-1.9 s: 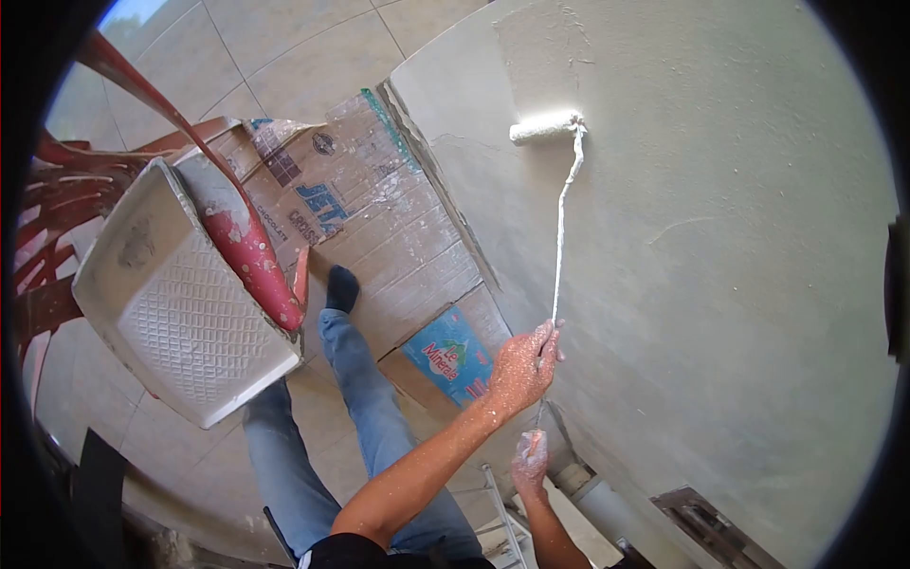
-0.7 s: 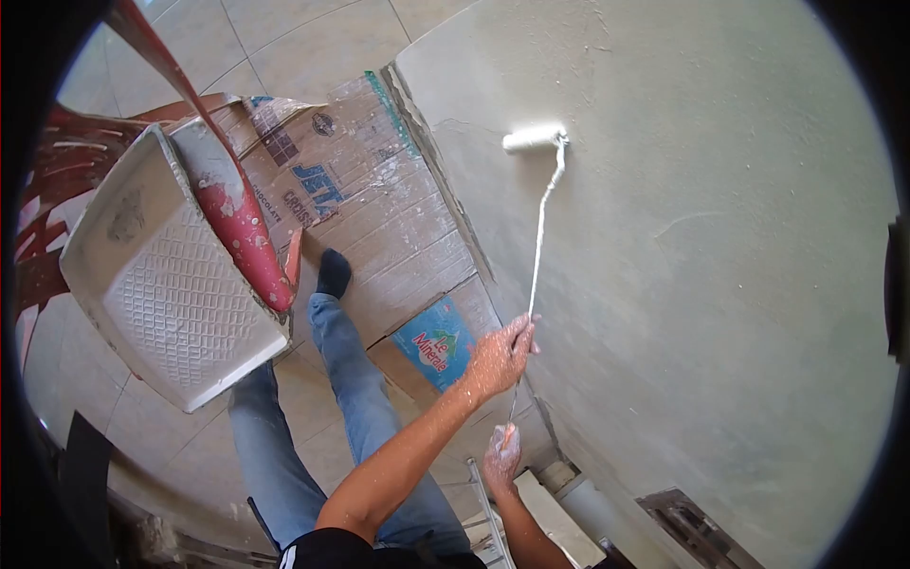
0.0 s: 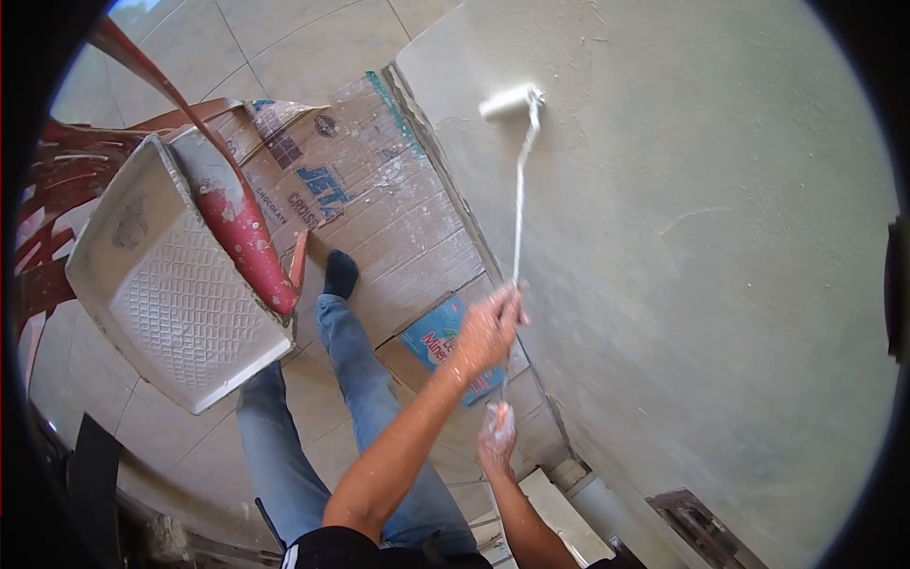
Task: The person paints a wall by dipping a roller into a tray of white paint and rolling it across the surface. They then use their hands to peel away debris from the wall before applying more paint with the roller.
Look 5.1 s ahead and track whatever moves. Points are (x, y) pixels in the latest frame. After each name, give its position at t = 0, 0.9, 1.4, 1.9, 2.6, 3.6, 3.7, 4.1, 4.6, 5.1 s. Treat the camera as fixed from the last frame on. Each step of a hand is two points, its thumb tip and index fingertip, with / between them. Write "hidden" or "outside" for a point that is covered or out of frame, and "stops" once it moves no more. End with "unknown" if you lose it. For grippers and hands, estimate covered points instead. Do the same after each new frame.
long-handled paint roller: (518, 228) (578, 303) (591, 293) (566, 262) (570, 261) (597, 128) (616, 196) (589, 107) (566, 198) (565, 181)
left hand: (518, 299)/(522, 288) (565, 384)/(566, 374) (584, 379)/(583, 363) (567, 356)/(568, 344) (568, 352)/(566, 339) (615, 248)/(612, 234) (618, 312)/(619, 294) (607, 218)/(606, 209) (575, 285)/(575, 272) (572, 263)/(572, 253)
right hand: (490, 408)/(494, 412) (508, 462)/(512, 468) (534, 462)/(536, 469) (519, 446)/(523, 448) (521, 448)/(522, 453) (565, 405)/(566, 413) (563, 435)/(566, 442) (567, 382)/(571, 391) (545, 423)/(552, 432) (549, 407)/(554, 413)

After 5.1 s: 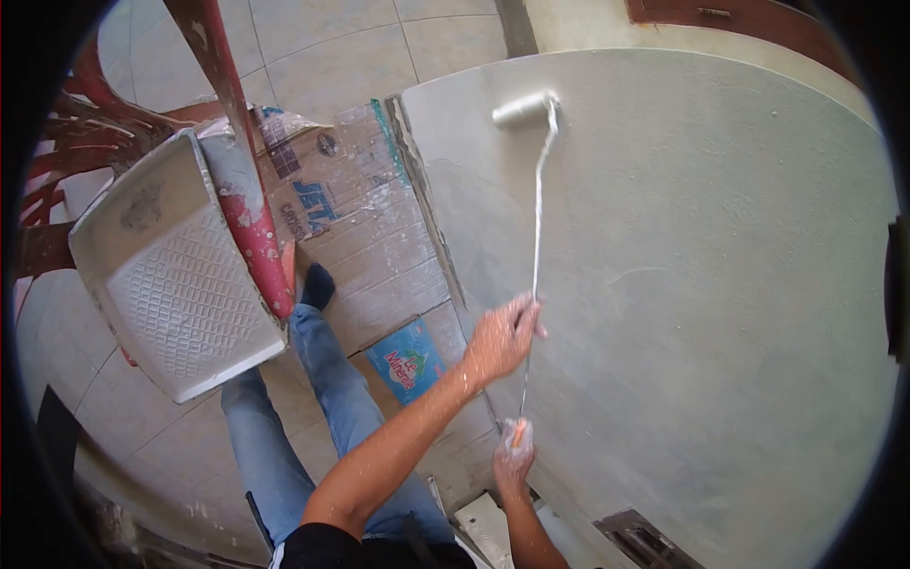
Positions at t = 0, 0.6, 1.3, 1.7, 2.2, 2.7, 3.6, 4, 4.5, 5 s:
long-handled paint roller: (537, 235) (534, 292) (493, 242) (487, 282) (472, 264) (469, 249) (491, 280) (524, 373) (515, 358) (500, 321)
left hand: (536, 302)/(537, 293) (523, 351)/(526, 345) (487, 292)/(490, 290) (479, 321)/(482, 319) (470, 311)/(472, 310) (478, 305)/(481, 305) (494, 333)/(499, 328) (516, 410)/(516, 406) (516, 406)/(516, 403) (502, 387)/(501, 386)
right hand: (507, 418)/(511, 424) (493, 439)/(498, 443) (469, 388)/(474, 395) (459, 408)/(463, 414) (449, 402)/(453, 408) (457, 398)/(463, 405) (465, 422)/(470, 427) (482, 478)/(484, 482) (476, 477)/(477, 480) (456, 458)/(458, 462)

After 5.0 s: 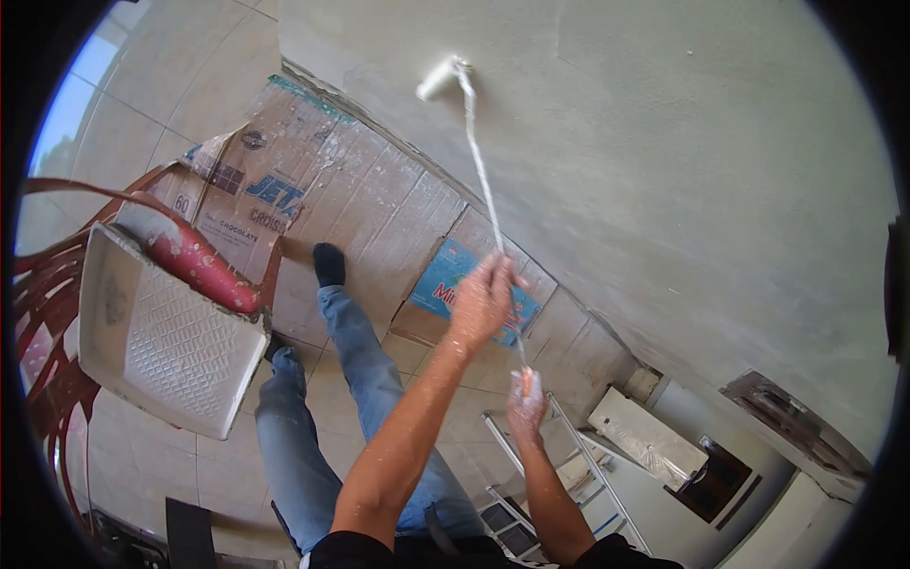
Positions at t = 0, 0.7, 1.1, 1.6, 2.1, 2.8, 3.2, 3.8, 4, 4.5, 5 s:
long-handled paint roller: (486, 192) (282, 387) (174, 387) (206, 410) (201, 409) (199, 408) (221, 411) (356, 235) (366, 156) (423, 132) (420, 137)
left hand: (514, 271)/(518, 270) (321, 461)/(329, 446) (185, 405)/(202, 399) (234, 446)/(252, 435) (229, 445)/(244, 430) (229, 438)/(242, 425) (253, 450)/(266, 437) (373, 317)/(387, 307) (376, 200)/(385, 194) (416, 174)/(423, 167) (422, 188)/(432, 181)
right hand: (516, 379)/(522, 383) (449, 500)/(457, 493) (302, 503)/(315, 509) (361, 530)/(370, 539) (353, 534)/(367, 541) (347, 533)/(360, 542) (381, 533)/(391, 540) (467, 431)/(477, 430) (431, 323)/(441, 325) (471, 279)/(479, 287) (469, 288)/(476, 296)

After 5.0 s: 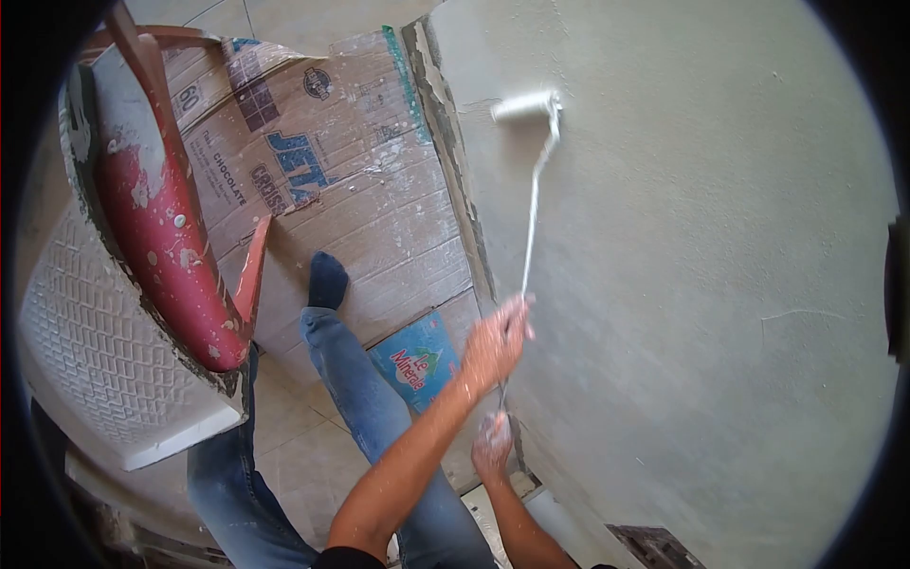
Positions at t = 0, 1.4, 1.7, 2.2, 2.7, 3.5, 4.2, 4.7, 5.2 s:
long-handled paint roller: (530, 235) (566, 209) (554, 162) (569, 123) (561, 238) (487, 130) (464, 147) (452, 143) (444, 149)
left hand: (522, 308)/(526, 299) (559, 287)/(562, 278) (556, 260)/(559, 250) (570, 202)/(572, 194) (549, 324)/(557, 315) (499, 193)/(502, 193) (470, 208)/(473, 206) (461, 203)/(464, 205) (450, 205)/(453, 207)
right hand: (487, 414)/(487, 421) (515, 407)/(512, 412) (509, 393)/(507, 400) (511, 354)/(508, 361) (510, 424)/(510, 429) (487, 336)/(491, 343) (446, 320)/(450, 330) (438, 313)/(442, 323) (430, 316)/(433, 324)

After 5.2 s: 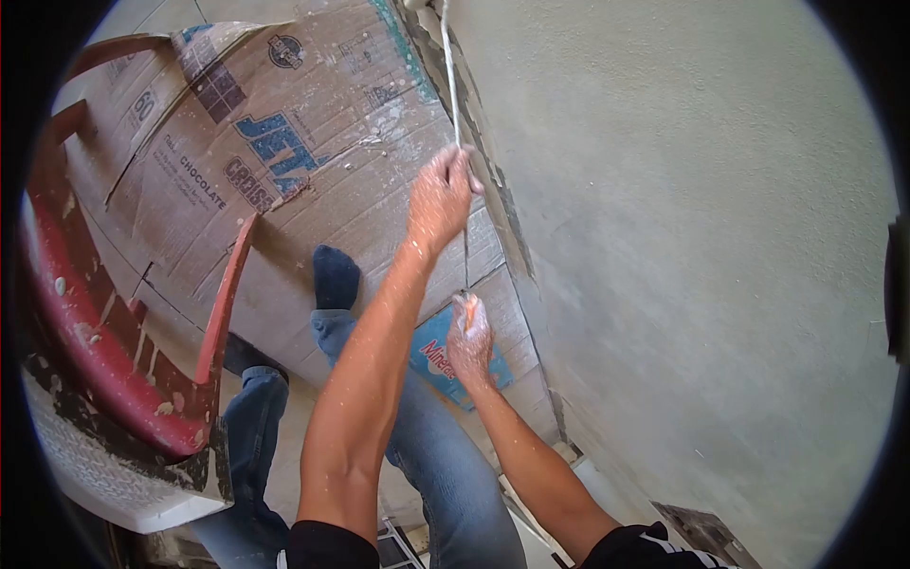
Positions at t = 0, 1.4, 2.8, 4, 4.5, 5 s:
long-handled paint roller: (454, 100) (454, 80) (463, 57) (527, 139) (505, 392) outside
left hand: (471, 170)/(475, 172) (468, 146)/(471, 153) (481, 122)/(492, 131) (544, 220)/(548, 224) (549, 527)/(552, 511) outside
right hand: (460, 313)/(464, 321) (455, 315)/(462, 322) (483, 321)/(490, 332) (533, 381)/(539, 387) (528, 553)/(535, 549) outside

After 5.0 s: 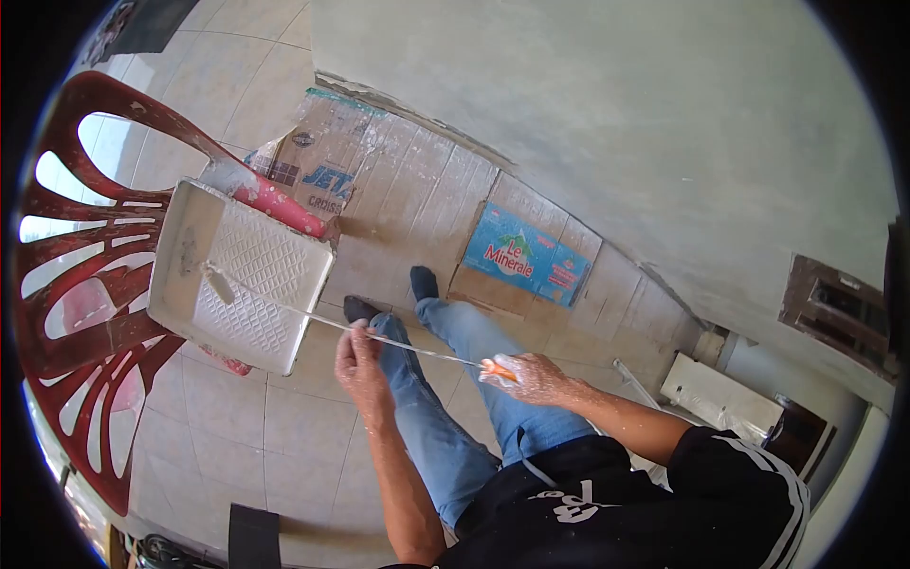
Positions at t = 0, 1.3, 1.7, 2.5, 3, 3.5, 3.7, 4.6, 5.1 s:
long-handled paint roller: (320, 319) (288, 330) (272, 325) (247, 313) (275, 314) (285, 313) (288, 318) (355, 360) (328, 362)
left hand: (358, 330)/(367, 323) (302, 336)/(308, 325) (285, 334)/(298, 332) (262, 313)/(280, 319) (296, 320)/(311, 320) (301, 316)/(316, 320) (307, 319)/(323, 326) (337, 347)/(339, 339) (337, 365)/(337, 352)
right hand: (486, 381)/(500, 371) (423, 403)/(431, 391) (405, 402)/(419, 406) (366, 398)/(381, 417) (407, 403)/(420, 423) (412, 398)/(428, 416) (420, 401)/(437, 419) (462, 418)/(457, 412) (482, 418)/(484, 407)

